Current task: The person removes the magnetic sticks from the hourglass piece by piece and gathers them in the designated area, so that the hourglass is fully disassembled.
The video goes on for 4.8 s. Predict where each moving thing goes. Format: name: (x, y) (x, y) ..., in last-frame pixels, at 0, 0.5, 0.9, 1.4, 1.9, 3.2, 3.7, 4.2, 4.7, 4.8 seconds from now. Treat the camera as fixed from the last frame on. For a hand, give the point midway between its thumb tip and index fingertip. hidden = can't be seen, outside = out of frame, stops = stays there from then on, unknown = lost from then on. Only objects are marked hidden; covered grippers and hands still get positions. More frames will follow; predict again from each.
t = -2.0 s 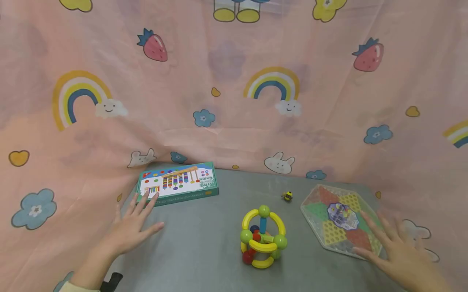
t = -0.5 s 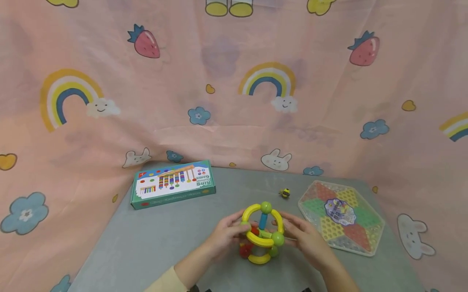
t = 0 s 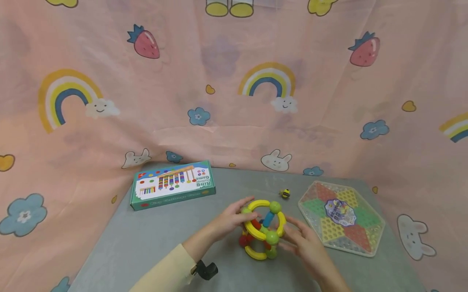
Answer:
curved yellow magnetic stick: (254, 231) (249, 224) (248, 222) (248, 223) (249, 224) hidden hidden hidden (219, 249) (218, 248)
left hand: (262, 204) (251, 197) (258, 215) (262, 216) (260, 220) (249, 238) unknown
right hand: (289, 219) (291, 212) (287, 204) (284, 206) stops

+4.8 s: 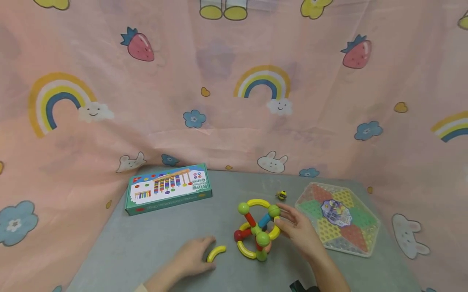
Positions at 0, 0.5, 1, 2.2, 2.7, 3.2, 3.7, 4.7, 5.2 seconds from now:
curved yellow magnetic stick: (215, 251) (216, 256) (195, 237) hidden hidden (186, 240) stops
green magnetic ball: (244, 208) (244, 208) (243, 208) (243, 208) (244, 208) (244, 209) (243, 209) (241, 206) (226, 198)
left hand: (224, 252) (227, 258) (208, 239) (239, 210) (253, 208) (256, 210) (254, 211) (252, 207) (236, 197)

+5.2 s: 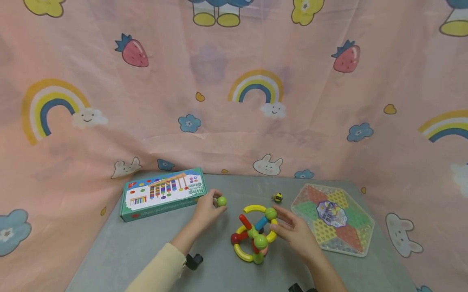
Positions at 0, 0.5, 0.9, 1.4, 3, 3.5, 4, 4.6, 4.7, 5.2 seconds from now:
magnetic stick-and-ball hourglass: (254, 234) (255, 234) (255, 234) (255, 233) (256, 236) (259, 238) (258, 239) (258, 243) stops
green magnetic ball: (222, 201) (212, 211) stops
curved yellow magnetic stick: (254, 208) (255, 208) (255, 208) (255, 208) (245, 217) hidden hidden hidden hidden hidden
green magnetic ball: (271, 213) (271, 213) (271, 213) (271, 214) (253, 205) hidden hidden (264, 224) stops
left hand: (232, 200) (221, 210) (221, 210) (242, 228) (263, 263) (263, 246) (263, 246) (258, 242) (253, 239) (242, 239)
right hand: (277, 213) (278, 211) (278, 211) (278, 212) (282, 209) (274, 206) (265, 211) (274, 208) (275, 208) (276, 219)

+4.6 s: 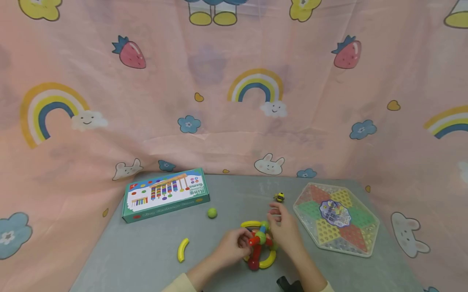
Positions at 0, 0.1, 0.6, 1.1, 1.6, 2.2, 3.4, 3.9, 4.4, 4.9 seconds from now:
curved yellow magnetic stick: hidden hidden hidden hidden hidden hidden (263, 213) (269, 217) (277, 218) (284, 222)
green magnetic ball: (265, 225) (264, 225) (264, 224) hidden hidden (256, 215) (261, 212) (263, 211) (270, 209) (272, 211)
left hand: (259, 243) (254, 240) (244, 240) (244, 242) (245, 244) (246, 243) (262, 216) (259, 208) (248, 203) (255, 209)
right hand: (275, 208) (276, 208) (277, 219) (267, 217) (263, 224) (262, 215) (272, 211) (271, 209) (277, 207) (278, 208)

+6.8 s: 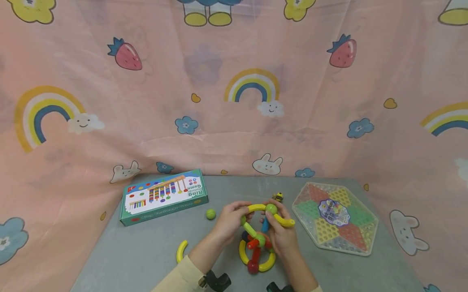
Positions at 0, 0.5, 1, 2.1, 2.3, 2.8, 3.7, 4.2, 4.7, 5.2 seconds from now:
magnetic stick-and-ball hourglass: (260, 239) (260, 239) (260, 240) (261, 240) (261, 239) (261, 240) (260, 237) (260, 237) (260, 237) (263, 229)
curved yellow magnetic stick: (284, 222) (281, 226) (285, 228) (284, 233) (285, 235) (283, 236) (277, 244) (274, 243) stops
green magnetic ball: (271, 210) (270, 212) (273, 215) (277, 217) (279, 219) (279, 220) (280, 225) stops
left hand: (257, 205) (256, 205) (256, 203) (260, 209) (258, 208) (257, 211) (261, 206) (262, 206) (262, 206) (281, 242)
right hand: (273, 204) (272, 206) (274, 208) (276, 215) (277, 217) (279, 218) (280, 220) (272, 217) stops

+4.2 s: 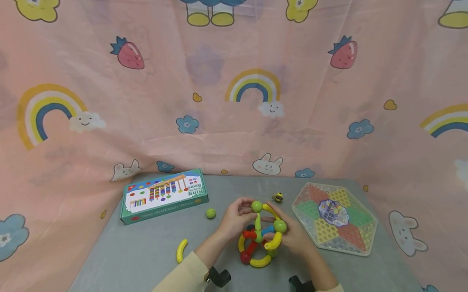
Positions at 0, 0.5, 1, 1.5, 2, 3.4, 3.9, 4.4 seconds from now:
curved yellow magnetic stick: (274, 243) (272, 242) (272, 242) (272, 243) (273, 245) (204, 248) (191, 251) (189, 247)
green magnetic ball: (280, 226) (279, 226) (279, 226) (279, 228) (196, 221) stops
left hand: (263, 206) (262, 205) (281, 241) (280, 244) (279, 245) (218, 246) (207, 251) (204, 234)

